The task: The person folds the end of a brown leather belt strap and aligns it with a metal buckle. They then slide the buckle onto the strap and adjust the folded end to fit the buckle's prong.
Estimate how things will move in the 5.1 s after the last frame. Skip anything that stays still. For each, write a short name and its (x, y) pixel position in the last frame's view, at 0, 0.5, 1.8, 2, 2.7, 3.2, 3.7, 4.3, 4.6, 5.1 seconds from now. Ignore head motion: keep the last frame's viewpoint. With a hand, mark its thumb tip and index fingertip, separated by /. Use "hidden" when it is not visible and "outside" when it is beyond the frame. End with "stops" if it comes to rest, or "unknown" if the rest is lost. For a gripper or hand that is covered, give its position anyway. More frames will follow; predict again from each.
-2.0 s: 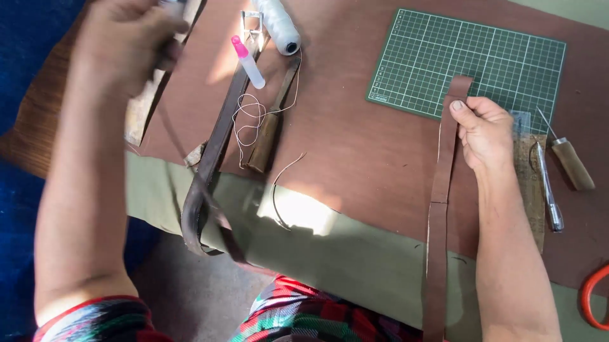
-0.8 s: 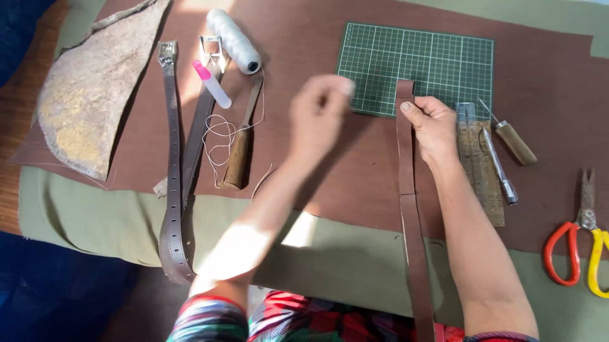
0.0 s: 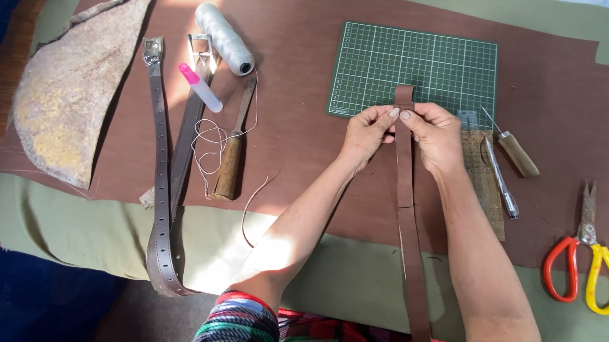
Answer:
long brown leather strap: (405, 206) (400, 201) (396, 205) (395, 205) (397, 206) (398, 207) (400, 217) stops
short brown leather keeper strip: (404, 97) (395, 91) (390, 92) (388, 92) (389, 91) (390, 92) (408, 101) (414, 110) stops
left hand: (398, 111)/(398, 110) (388, 105)/(388, 105) (383, 102)/(378, 90) (381, 102)/(378, 90) (384, 102)/(381, 96) (393, 106)/(389, 96) (406, 116)/(402, 104) (408, 122)/(409, 110) stops
right hand: (398, 110)/(404, 104) (395, 114)/(402, 107) (393, 117)/(399, 113) (392, 118)/(398, 114) (393, 117)/(399, 110) (394, 117)/(400, 110) (425, 98)/(420, 93) (424, 103)/(421, 103) stops

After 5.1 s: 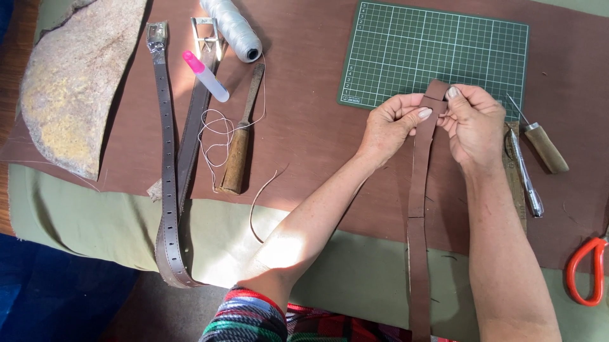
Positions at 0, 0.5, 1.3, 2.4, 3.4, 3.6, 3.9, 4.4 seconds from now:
left hand: (427, 112)/(427, 97) (422, 109)/(423, 97) (426, 109)/(424, 93) (421, 106)/(420, 91) (417, 103)/(414, 96) (418, 103)/(414, 97) (421, 106)/(417, 94) (422, 106)/(416, 95)
right hand: (449, 89)/(445, 90) (439, 96)/(445, 91) (458, 96)/(449, 85) (437, 107)/(432, 96) (433, 112)/(433, 103) (436, 103)/(433, 100) (439, 100)/(437, 102) (436, 99)/(438, 103)

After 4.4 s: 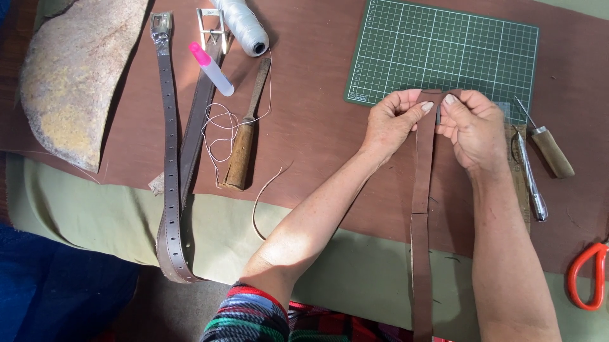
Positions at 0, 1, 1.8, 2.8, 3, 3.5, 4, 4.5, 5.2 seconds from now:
short brown leather keeper strip: (440, 97) (442, 95) (443, 98) (444, 97) (445, 95) (421, 89) (445, 91) stops
left hand: (429, 106)/(424, 95) (427, 102)/(422, 89) (426, 102)/(420, 87) (429, 102)/(421, 89) (430, 102)/(422, 90) (410, 84)/(422, 102) (425, 96)/(421, 92) (426, 97)/(423, 89) (429, 100)/(422, 90)
right hand: (444, 98)/(446, 103) (436, 109)/(442, 101) (433, 109)/(438, 108) (428, 107)/(434, 97) (430, 106)/(433, 96) (434, 106)/(438, 100) (430, 106)/(437, 102) stops

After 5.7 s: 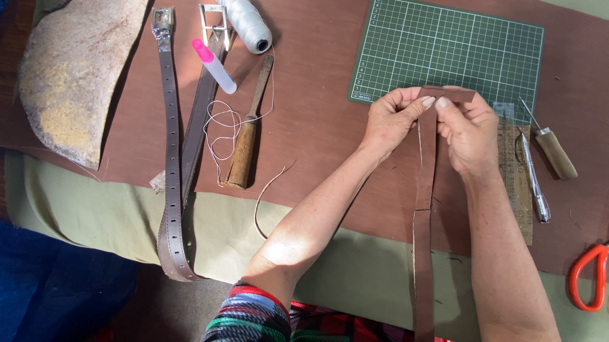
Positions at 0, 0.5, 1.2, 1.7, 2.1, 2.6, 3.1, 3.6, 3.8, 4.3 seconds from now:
left hand: (432, 100)/(429, 94) (434, 102)/(432, 95) (436, 106)/(435, 99) (436, 107)/(433, 97) (439, 110)/(434, 98) (435, 95)/(435, 98) (431, 94)/(430, 102) (440, 100)/(439, 100) stops
right hand: (440, 100)/(441, 91) (454, 91)/(451, 99) (448, 96)/(447, 92) (441, 105)/(443, 96) (445, 104)/(444, 96) (444, 104)/(442, 91) (440, 103)/(438, 94) (441, 101)/(443, 95) (441, 102)/(439, 91) (437, 105)/(438, 94)

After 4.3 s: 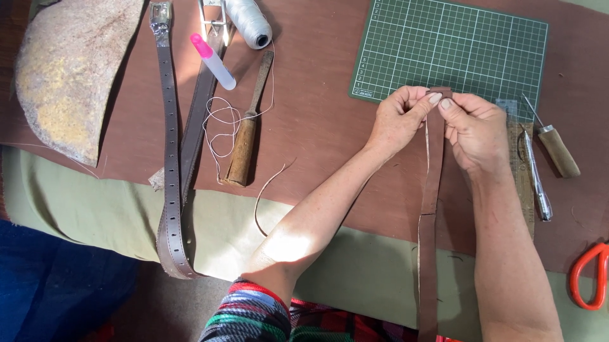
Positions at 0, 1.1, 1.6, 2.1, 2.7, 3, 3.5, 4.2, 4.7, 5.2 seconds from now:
left hand: (438, 96)/(433, 98) (436, 95)/(434, 94) (432, 93)/(432, 90) (434, 93)/(431, 88) (432, 97)/(432, 93) (437, 100)/(439, 95) (433, 92)/(439, 83) (440, 103)/(442, 97) (436, 104)/(437, 99) (437, 108)/(437, 102)
right hand: (439, 102)/(441, 90) (445, 106)/(444, 101) (416, 123)/(426, 98) (420, 125)/(436, 106) (438, 101)/(438, 87) (439, 102)/(440, 90) (440, 103)/(439, 94) (439, 103)/(439, 92) (442, 102)/(450, 90) (445, 104)/(445, 90)

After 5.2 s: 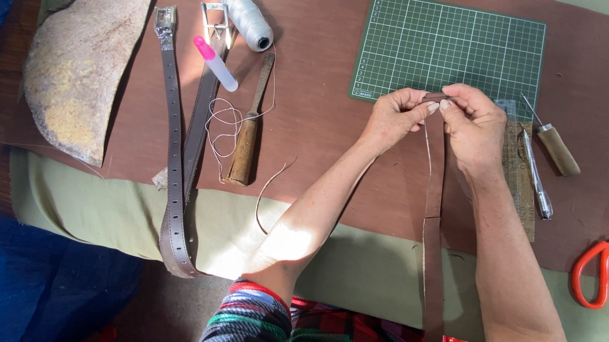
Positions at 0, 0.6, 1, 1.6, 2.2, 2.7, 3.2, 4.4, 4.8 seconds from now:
short brown leather keeper strip: (435, 97) (436, 95) (438, 96) (443, 94) stops
left hand: (435, 106)/(435, 101) (435, 104)/(433, 97) (436, 106)/(430, 99) (430, 99)/(435, 98) (433, 99)/(437, 99) (432, 98)/(435, 99) (433, 99)/(434, 101) (433, 96)/(438, 95) (429, 93)/(433, 94)
right hand: (443, 102)/(442, 89) (441, 103)/(438, 92) (438, 104)/(436, 92) (441, 103)/(438, 93) (440, 102)/(440, 96) (457, 86)/(444, 103) (438, 105)/(435, 95) (444, 102)/(443, 92) (439, 103)/(437, 94)

